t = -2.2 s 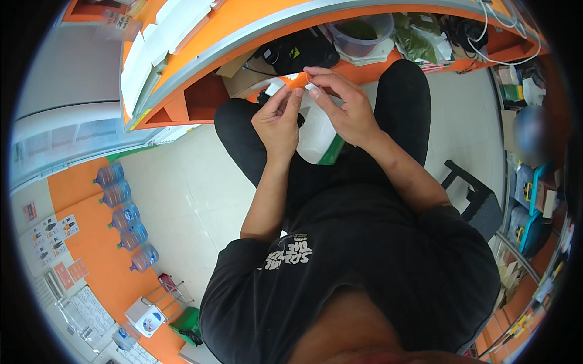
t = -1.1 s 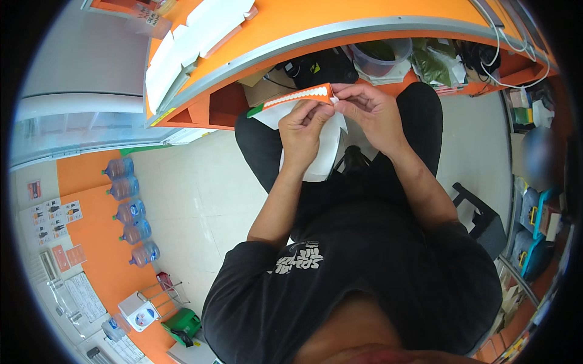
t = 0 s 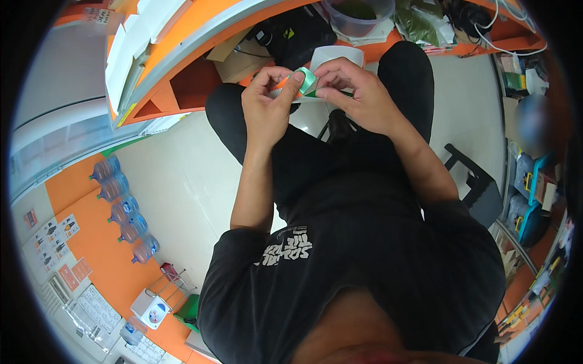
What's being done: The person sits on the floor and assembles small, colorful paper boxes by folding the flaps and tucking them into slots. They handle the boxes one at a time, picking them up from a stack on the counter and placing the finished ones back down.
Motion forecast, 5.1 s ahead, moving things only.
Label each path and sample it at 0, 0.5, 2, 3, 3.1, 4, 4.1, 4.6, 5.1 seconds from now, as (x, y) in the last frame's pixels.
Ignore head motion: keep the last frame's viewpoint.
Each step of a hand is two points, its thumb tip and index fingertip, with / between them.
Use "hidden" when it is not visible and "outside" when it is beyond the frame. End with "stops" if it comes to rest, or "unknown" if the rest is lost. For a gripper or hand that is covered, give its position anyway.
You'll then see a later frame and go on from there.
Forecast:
colorful paper food box: (321, 76) (310, 66) (310, 58) (315, 63) (314, 62) (331, 101) stops
left hand: (301, 76)/(296, 77) (301, 85)/(297, 86) (292, 85)/(293, 79) (275, 78)/(274, 77) (280, 74)/(284, 72) (231, 108)/(203, 109) (231, 108)/(203, 107) (212, 114)/(195, 108) (233, 132)/(204, 106)
right hand: (320, 93)/(317, 78) (315, 92)/(318, 86) (307, 91)/(308, 87) (309, 74)/(297, 68) (317, 61)/(303, 52) (345, 93)/(346, 91) (343, 101)/(344, 100) (336, 107)/(339, 101) (333, 113)/(339, 105)

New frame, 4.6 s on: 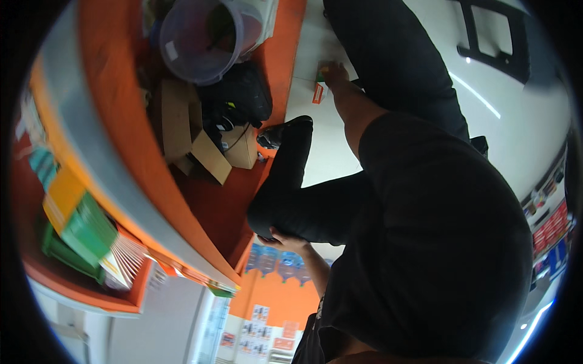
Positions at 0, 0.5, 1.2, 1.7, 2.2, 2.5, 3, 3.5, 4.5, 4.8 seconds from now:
colorful paper food box: (322, 81) (325, 82) (328, 63) (294, 84) (258, 134) (271, 118) (289, 127) (314, 129) (327, 228) (292, 306)
left hand: (270, 231)/(258, 232) (293, 232)/(261, 234) (265, 224)/(250, 228) (285, 136)/(283, 131) (242, 140)/(244, 131) (257, 119)/(254, 110) (244, 117)/(256, 102) (249, 127)/(269, 105) (283, 285)/(277, 242) (223, 338)/(260, 296)
right hand: (331, 79)/(327, 70) (335, 82)/(331, 70) (328, 77)/(323, 66) (304, 74)/(290, 67) (299, 122)/(284, 96) (241, 81)/(245, 86) (266, 96)/(275, 97) (261, 89)/(271, 84) (364, 130)/(326, 141) (372, 282)/(269, 245)

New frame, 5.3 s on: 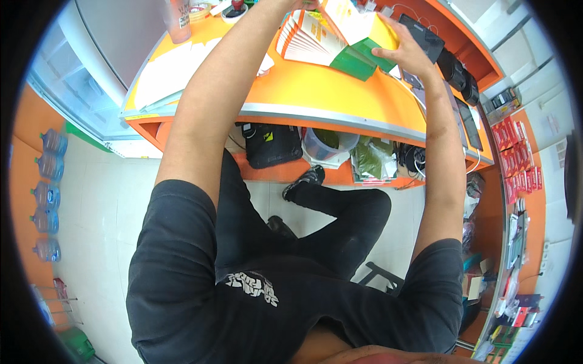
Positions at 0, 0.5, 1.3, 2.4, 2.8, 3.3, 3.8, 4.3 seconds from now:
colorful paper food box: (363, 32) (341, 40) (336, 47) (297, 32) hidden hidden hidden hidden
colorful paper food box: (178, 68) (178, 68) (178, 68) (261, 195) (292, 186) (287, 193) (285, 185) (283, 199)
left hand: outside (305, 18)/(293, 18) (317, 35)/(314, 22) (229, 192)/(227, 140) (294, 167)/(291, 166) (292, 172)/(289, 172) (295, 171)/(296, 170) (291, 179)/(290, 177)
right hand: (373, 51)/(379, 14) (345, 40)/(350, 24) (338, 41)/(348, 28) (274, 175)/(262, 155) (312, 181)/(311, 176) (302, 177)/(304, 174) (304, 177)/(307, 174) (298, 180)/(301, 179)

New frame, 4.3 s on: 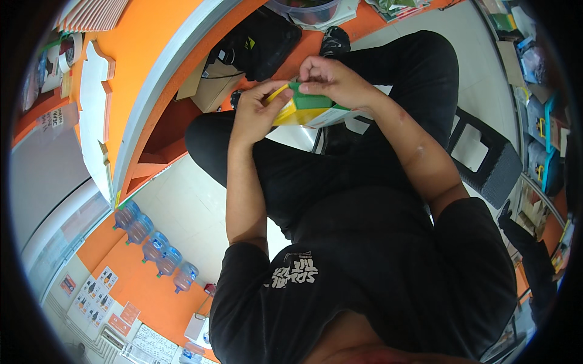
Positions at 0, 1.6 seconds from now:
colorful paper food box: (310, 106) (280, 67)
left hand: (289, 93)/(290, 88) (292, 76)/(287, 67)
right hand: (301, 87)/(304, 80) (300, 72)/(295, 61)

